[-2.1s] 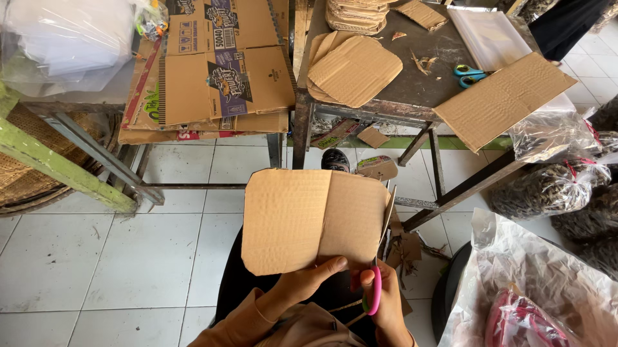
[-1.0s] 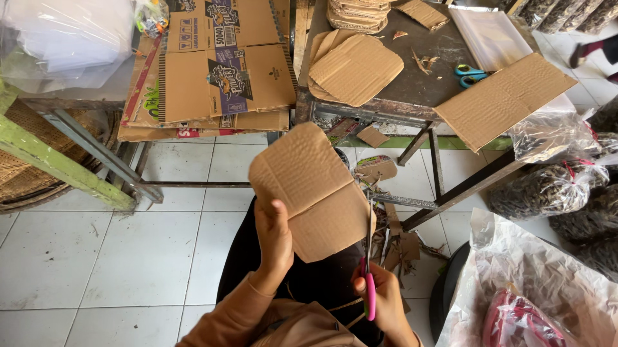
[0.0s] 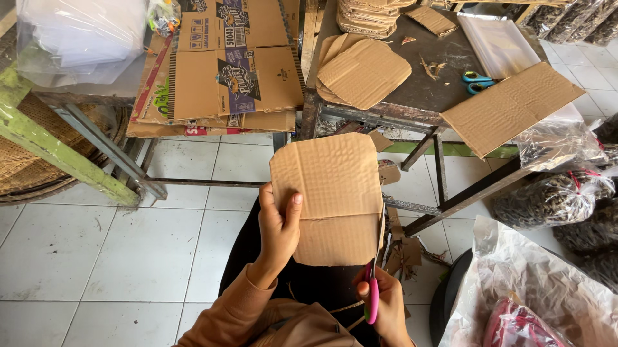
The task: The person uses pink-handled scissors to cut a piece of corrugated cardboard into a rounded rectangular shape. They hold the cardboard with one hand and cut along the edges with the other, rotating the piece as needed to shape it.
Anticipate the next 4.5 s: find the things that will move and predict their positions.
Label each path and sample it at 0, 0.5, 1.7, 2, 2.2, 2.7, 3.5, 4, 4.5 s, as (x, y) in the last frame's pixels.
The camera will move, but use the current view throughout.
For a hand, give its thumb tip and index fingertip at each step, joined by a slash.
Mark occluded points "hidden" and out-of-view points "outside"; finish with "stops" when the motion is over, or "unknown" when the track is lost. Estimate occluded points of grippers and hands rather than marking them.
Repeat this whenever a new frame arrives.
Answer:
pink-handled scissors: (374, 263) (376, 265) (398, 258) (395, 256) (392, 263) (393, 260) (392, 259) (406, 251) (424, 246)
rounded cardboard piece: (328, 200) (331, 213) (356, 242) (351, 241) (351, 239) (351, 244) (330, 236) (328, 222) (356, 244)
left hand: (298, 196)/(289, 184) (303, 205)/(293, 194) (330, 232)/(319, 218) (325, 228)/(314, 214) (321, 222)/(312, 207) (324, 229)/(314, 215) (317, 218)/(310, 199) (325, 197)/(321, 184) (333, 211)/(354, 212)
right hand: (359, 281)/(360, 280) (366, 288)/(353, 283) (391, 282)/(385, 259) (386, 283)/(372, 272) (387, 286)/(376, 267) (384, 279)/(369, 263) (382, 286)/(378, 279) (396, 275)/(385, 279) (389, 257)/(387, 248)

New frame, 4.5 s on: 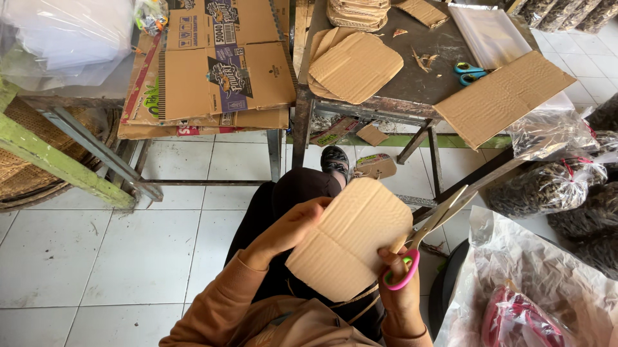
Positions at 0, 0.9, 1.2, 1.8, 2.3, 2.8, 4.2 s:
pink-handled scissors: (417, 238) (435, 236) (424, 240) (375, 243) (377, 239) (382, 245) (416, 244)
rounded cardboard piece: (350, 239) (350, 200) (347, 197) (317, 192) (318, 199) (319, 191) (366, 207)
left hand: (325, 207)/(346, 207) (326, 224)/(315, 242) (351, 246)/(349, 233) (328, 230)/(333, 222) (334, 238)/(339, 236) (322, 235)/(324, 227) (329, 207)/(328, 212)
right hand: (383, 250)/(381, 241) (395, 244)/(395, 241) (381, 248)/(383, 245) (358, 261)/(360, 251) (362, 254)/(362, 258) (366, 261)/(370, 266) (408, 261)/(390, 246)

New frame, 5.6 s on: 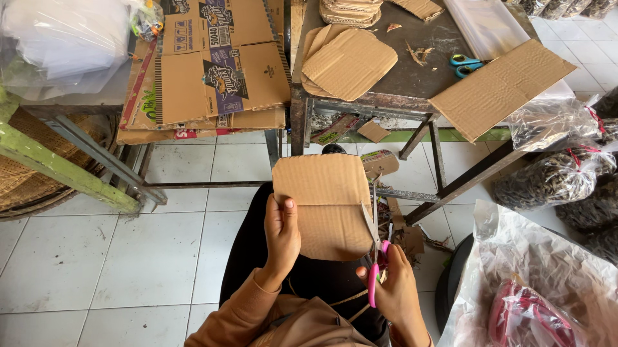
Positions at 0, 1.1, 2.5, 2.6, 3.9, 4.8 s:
pink-handled scissors: (377, 247) (368, 257) (365, 257) (364, 255) (384, 262) (394, 250)
rounded cardboard piece: (323, 206) (303, 198) (309, 210) (309, 209) (340, 231) (346, 237)
left hand: (292, 200)/(296, 209) (264, 197)/(274, 180) (270, 207)/(280, 208) (272, 206)/(281, 210) (307, 216)/(305, 222) (313, 224)/(306, 226)
right hand: (356, 266)/(382, 261) (347, 282)/(366, 258) (345, 279)/(361, 277) (345, 279)/(361, 277) (376, 283)/(363, 261) (387, 277)/(380, 275)

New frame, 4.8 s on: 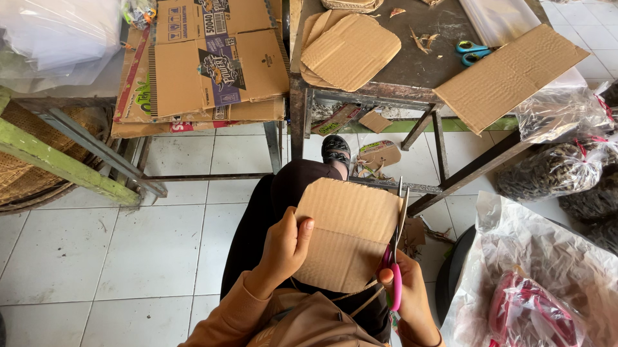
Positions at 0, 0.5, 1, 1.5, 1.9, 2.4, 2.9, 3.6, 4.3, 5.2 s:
pink-handled scissors: (395, 247) (395, 247) (396, 253) (398, 257) stops
rounded cardboard piece: (346, 234) (335, 234) (319, 228) (316, 226) (317, 229) (319, 237) (321, 248) (324, 253) (310, 259) (299, 271)
left hand: (312, 221)/(304, 223) (308, 215)/(298, 215) (306, 205)/(291, 200) (314, 198)/(297, 192) (318, 205)/(296, 199) (322, 212)/(298, 205) (327, 224)/(304, 217) (334, 231)/(311, 223) (331, 240)/(310, 230) (328, 248)/(306, 233)
right hand: (387, 275)/(381, 272) (382, 273)/(383, 273) (377, 282)/(403, 270) (379, 281)/(410, 276) (379, 283)/(405, 268) (379, 285)/(407, 276) (379, 287)/(406, 277) (381, 282)/(409, 281) (386, 286)/(409, 264) (402, 279)/(415, 261)

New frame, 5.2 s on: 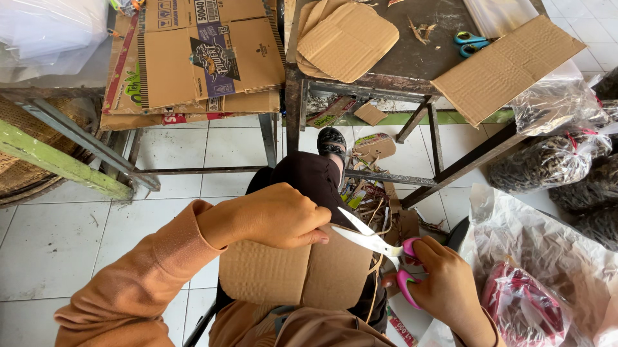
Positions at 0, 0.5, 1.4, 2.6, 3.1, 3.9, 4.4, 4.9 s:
pink-handled scissors: (393, 253) (435, 239) (469, 224) (373, 240) (368, 249) (370, 254) (375, 257) (385, 255)
rounded cardboard piece: (295, 266) (348, 180) (377, 192) (312, 164) (312, 170) (322, 186) (337, 197) (346, 214)
left hand: (326, 242)/(303, 227) (315, 164)/(318, 176) (329, 192)/(307, 167) (278, 169)/(281, 175) (284, 170)/(283, 177) (298, 183)/(293, 181) (313, 192)/(303, 192) (326, 210)/(309, 210)
right hand: (399, 273)/(412, 256) (423, 261)/(404, 254) (420, 220)/(431, 218) (349, 265)/(368, 244) (344, 274)/(367, 267) (349, 272)/(364, 276) (360, 275)/(360, 275) (371, 271)/(363, 268)

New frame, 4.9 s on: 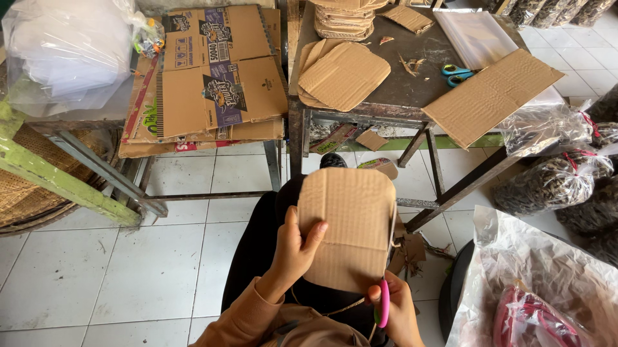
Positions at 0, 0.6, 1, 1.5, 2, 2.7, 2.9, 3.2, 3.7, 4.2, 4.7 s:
pink-handled scissors: (385, 270) (401, 261) (399, 258) (405, 253) (404, 260) (407, 259) (406, 257) (433, 246) (441, 261) (441, 263) (414, 277)
rounded cardboard piece: (346, 229) (357, 249) (351, 247) (342, 239) (329, 235) (332, 230) (331, 232) (332, 184) (337, 68) (344, 67) (344, 67)
long rectangular cardboard sheet: (492, 97) (492, 97) (492, 97) (492, 97) (492, 97) (492, 97) (492, 97) (492, 97) (492, 97) (492, 97) (542, 64)
left hand: (326, 226)/(311, 226) (336, 240)/(317, 237) (330, 238)/(311, 236) (325, 233)/(301, 224) (317, 227)/(295, 214) (326, 221)/(304, 201) (326, 221)/(306, 201) (315, 155)/(307, 162) (327, 38)/(317, 32) (476, 90)/(434, 54) (470, 101)/(462, 93)
right hand: (372, 286)/(365, 284) (394, 292)/(379, 260) (385, 284)/(378, 270) (384, 277)/(396, 277) (386, 285)/(413, 278) (387, 281)/(414, 281) (390, 282)/(417, 281) (415, 271)/(410, 272) (434, 276)/(416, 277) (432, 279)/(415, 283) (407, 298)/(389, 297)

